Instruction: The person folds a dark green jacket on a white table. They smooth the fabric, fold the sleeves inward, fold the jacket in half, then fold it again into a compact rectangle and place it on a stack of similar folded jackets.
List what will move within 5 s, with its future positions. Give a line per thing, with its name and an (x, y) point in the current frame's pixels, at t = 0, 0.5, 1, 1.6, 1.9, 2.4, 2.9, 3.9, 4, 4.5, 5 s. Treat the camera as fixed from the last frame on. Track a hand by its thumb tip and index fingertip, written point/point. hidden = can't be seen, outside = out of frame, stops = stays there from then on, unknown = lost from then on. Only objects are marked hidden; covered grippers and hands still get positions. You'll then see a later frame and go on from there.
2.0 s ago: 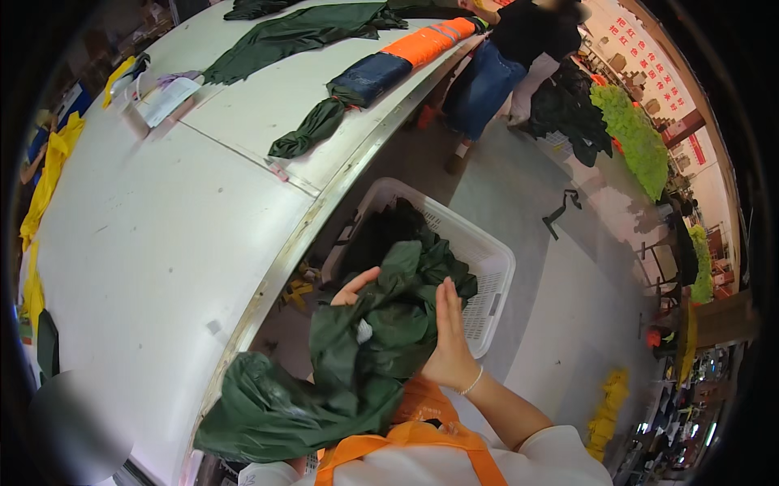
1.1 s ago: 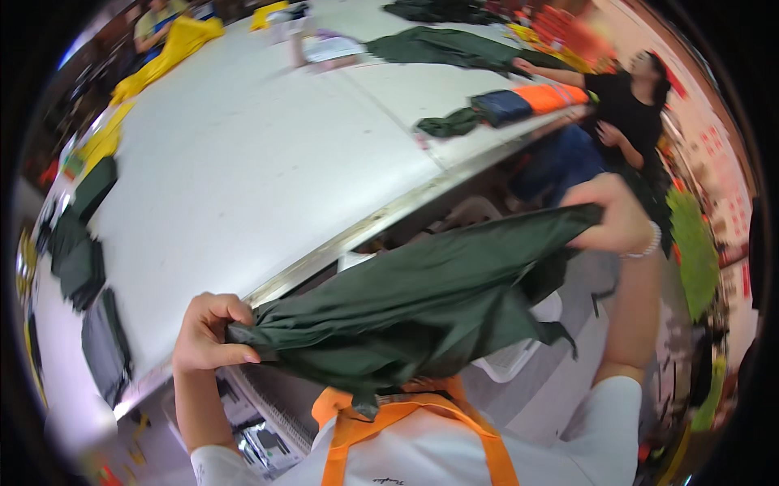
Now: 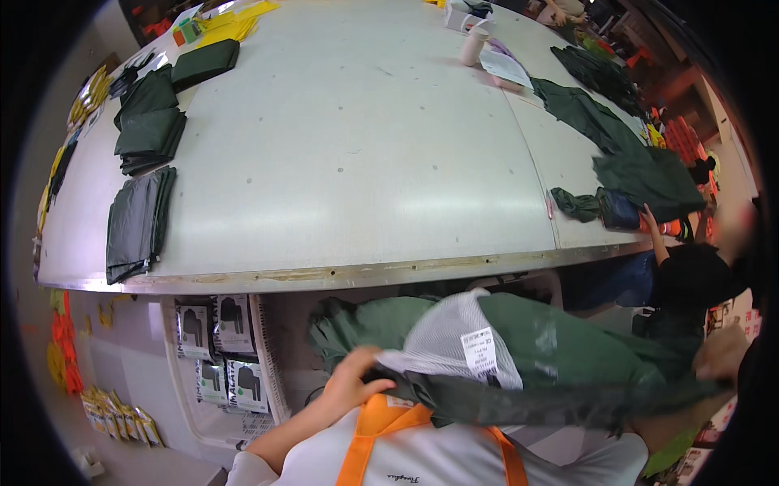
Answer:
dark green jacket: (523, 358) (475, 224) (429, 130) (404, 167) (388, 176) (391, 185) (389, 174) (387, 177) (387, 170) (391, 201) (389, 159)
pink thread snips: (549, 209) (549, 209) (549, 209) (549, 209) (549, 209) (549, 209) (549, 209) (549, 209) (549, 209) (547, 215) (414, 107)
left hand: (388, 382)/(376, 351) (149, 289)/(155, 275) (278, 43)/(285, 16) (311, 121)/(307, 104) (390, 142)/(383, 117) (376, 208)/(378, 219) (424, 176)/(428, 185) (372, 176)/(383, 185) (327, 171)/(348, 179) (298, 140)/(303, 144) (367, 117)/(365, 118)
right hand: (703, 408)/(704, 378) (651, 190)/(646, 190) (489, 78)/(491, 91) (470, 113)/(477, 113) (405, 191)/(408, 170) (461, 206)/(474, 201) (443, 194)/(443, 188) (426, 187)/(423, 188) (472, 169)/(467, 170) (545, 213)/(551, 213) (402, 114)/(400, 108)

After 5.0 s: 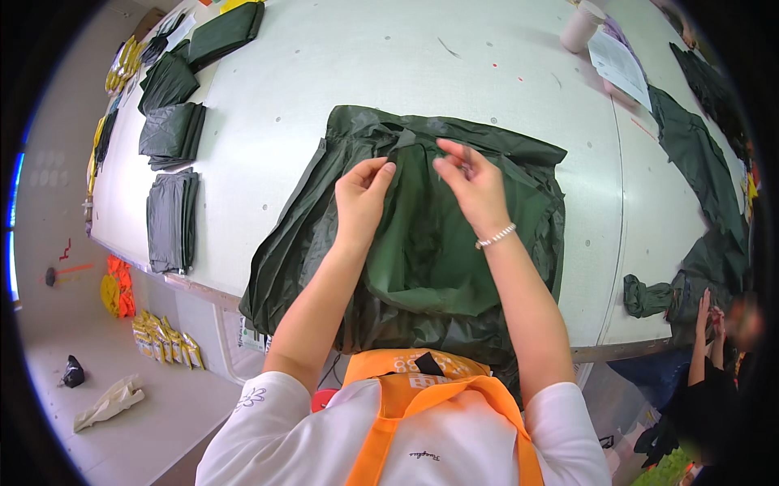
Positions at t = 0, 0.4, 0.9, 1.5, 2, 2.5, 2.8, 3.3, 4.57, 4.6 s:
dark green jacket: (414, 237) (404, 232) (401, 230) (393, 229) (391, 228) (390, 227) (387, 228) (413, 230) (439, 253) (440, 254)
pink thread snips: (464, 158) (441, 156) (440, 181) (435, 171) (431, 172) (428, 173) (430, 175) (473, 181) (609, 265) (609, 265)
left hand: (390, 166)/(390, 162) (391, 174)/(390, 166) (407, 181)/(409, 170) (405, 176)/(406, 174) (401, 177)/(396, 170) (401, 180)/(399, 172) (397, 185)/(398, 178) (353, 166)/(352, 159) (327, 238)/(336, 233) (328, 234)/(333, 223)
right hand: (442, 167)/(444, 150) (419, 163)/(422, 155) (414, 179)/(418, 173) (415, 169)/(416, 159) (441, 160)/(442, 165) (424, 176)/(431, 175) (423, 177)/(430, 172) (468, 187)/(477, 179) (485, 273)/(484, 246) (495, 271)/(494, 248)

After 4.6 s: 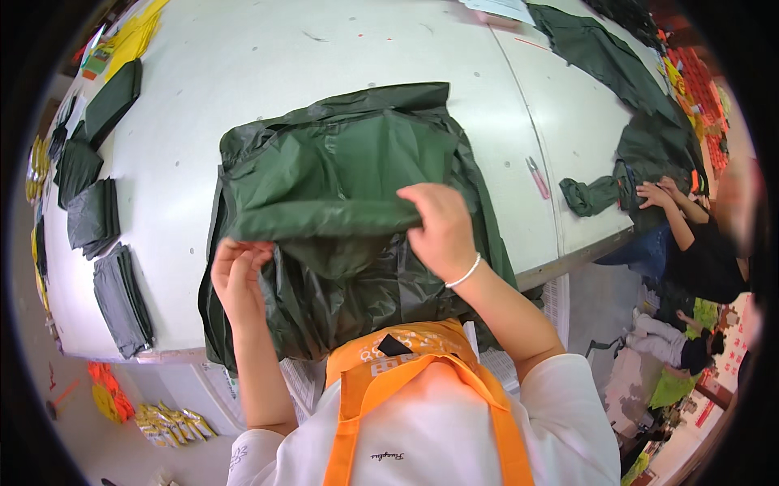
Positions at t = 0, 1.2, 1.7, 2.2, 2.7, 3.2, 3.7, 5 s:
dark green jacket: (353, 225) (351, 227) (368, 234) (375, 229) (377, 225) (371, 221) (374, 215) (336, 228)
left hand: (246, 248)/(246, 236) (241, 242)/(242, 229) (245, 238)/(249, 220) (244, 231)/(244, 226) (240, 196)/(224, 194) (333, 257)/(333, 237) (269, 200)/(263, 192) (280, 196)/(256, 207)

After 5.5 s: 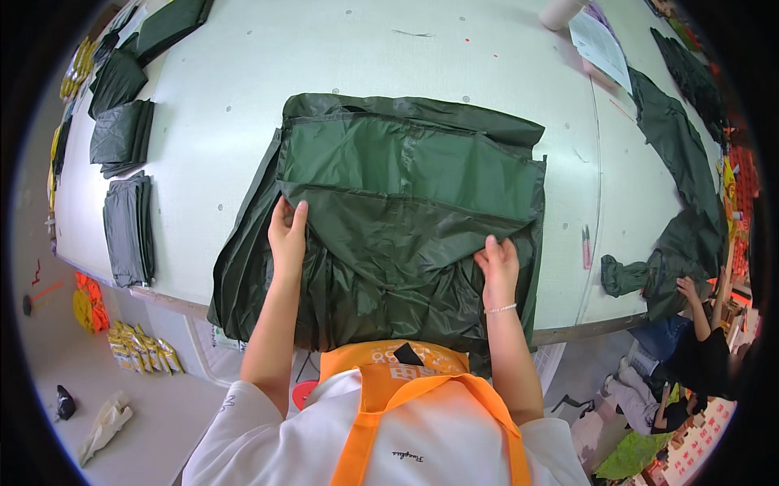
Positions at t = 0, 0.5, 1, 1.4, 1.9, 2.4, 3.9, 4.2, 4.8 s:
dark green jacket: (392, 225) (393, 213) (395, 219) (394, 218) (392, 205) (386, 207) (406, 210) (398, 209) (396, 209)
pink thread snips: (585, 248) (585, 248) (585, 248) (585, 248) (585, 248) (585, 248) (595, 234) (504, 145) (418, 148)
left hand: (303, 203)/(294, 193) (414, 215)/(426, 183) (424, 198)/(425, 202) (407, 253)/(411, 235) (421, 191)/(417, 175) (426, 181)/(427, 171) (415, 161)/(413, 156) (402, 144)/(402, 127) (400, 144)/(402, 127)
right hand: (493, 237)/(499, 233) (423, 230)/(418, 213) (427, 260)/(431, 244) (425, 214)/(440, 216) (421, 233)/(424, 225) (421, 140)/(422, 137) (588, 238)/(593, 236) (493, 143)/(496, 142) (422, 143)/(418, 139)

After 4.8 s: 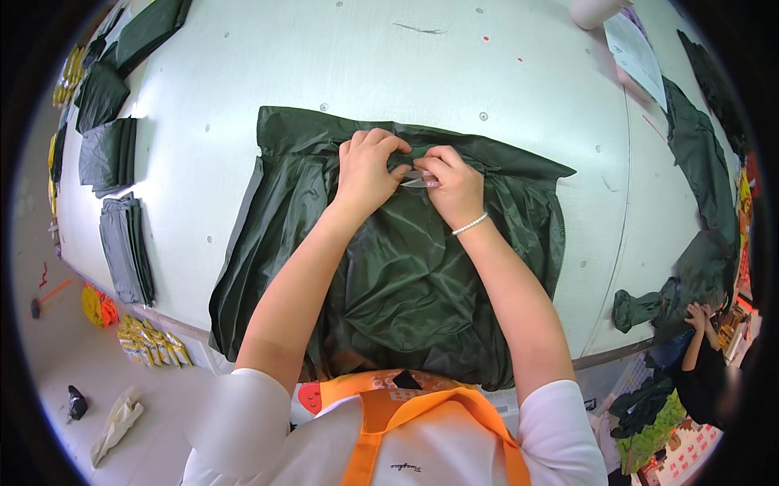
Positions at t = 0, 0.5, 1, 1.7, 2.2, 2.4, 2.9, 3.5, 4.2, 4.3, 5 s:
dark green jacket: (396, 249) (394, 248) (389, 248) (389, 253) (388, 253) (396, 245) (418, 258) (384, 275) (382, 261) (378, 258) (388, 263)
pink thread snips: (421, 181) (474, 122) (450, 152) (434, 152) (498, 119) (595, 165) (609, 275) (608, 287) stops
left hand: (401, 171)/(403, 151) (420, 160)/(415, 144) (418, 160)/(412, 148) (412, 160)/(418, 150) (415, 157)/(417, 148) (411, 148)/(413, 137) (338, 291)/(326, 296) (390, 292)/(386, 260) (414, 267)/(407, 248) (408, 302)/(408, 282) (401, 270)/(403, 254)
right hand: (427, 170)/(422, 166) (444, 138)/(447, 134) (450, 161)/(452, 146) (442, 164)/(449, 146) (499, 137)/(503, 126) (593, 174)/(589, 167) (606, 276)/(613, 271) (417, 274)/(414, 239) (416, 246)/(432, 249) (418, 247)/(435, 248) (416, 256)/(423, 252)

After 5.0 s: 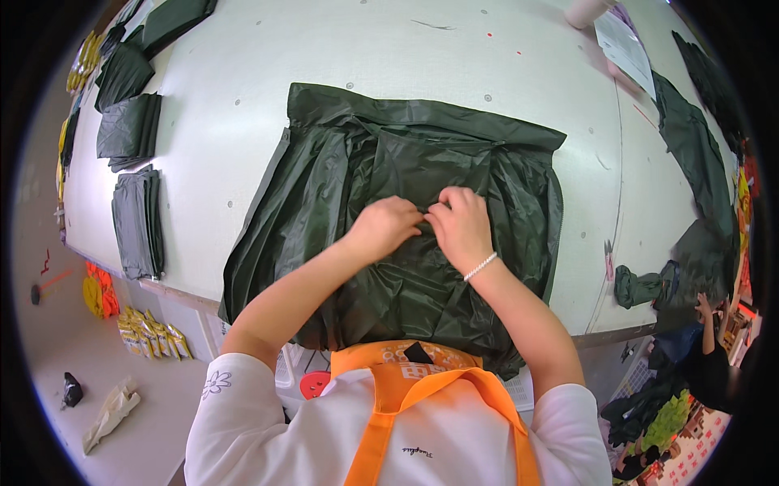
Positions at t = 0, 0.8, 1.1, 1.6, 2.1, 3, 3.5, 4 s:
dark green jacket: (404, 225) (403, 222) (401, 219) (403, 222) (403, 219) (417, 217) (417, 213) (428, 213)
left hand: (415, 233)/(418, 218) (422, 219)/(427, 200) (421, 218)/(427, 198) (424, 182)/(423, 168) (416, 108)/(411, 102) (471, 160)/(470, 128) (479, 130)/(476, 113) (484, 133)/(481, 128)
right hand: (430, 218)/(437, 214) (482, 139)/(479, 137) (445, 154)/(437, 146) (439, 159)/(434, 155) (441, 161)/(435, 148) (482, 135)/(480, 125) (503, 132)/(505, 127) (505, 135)/(505, 132)

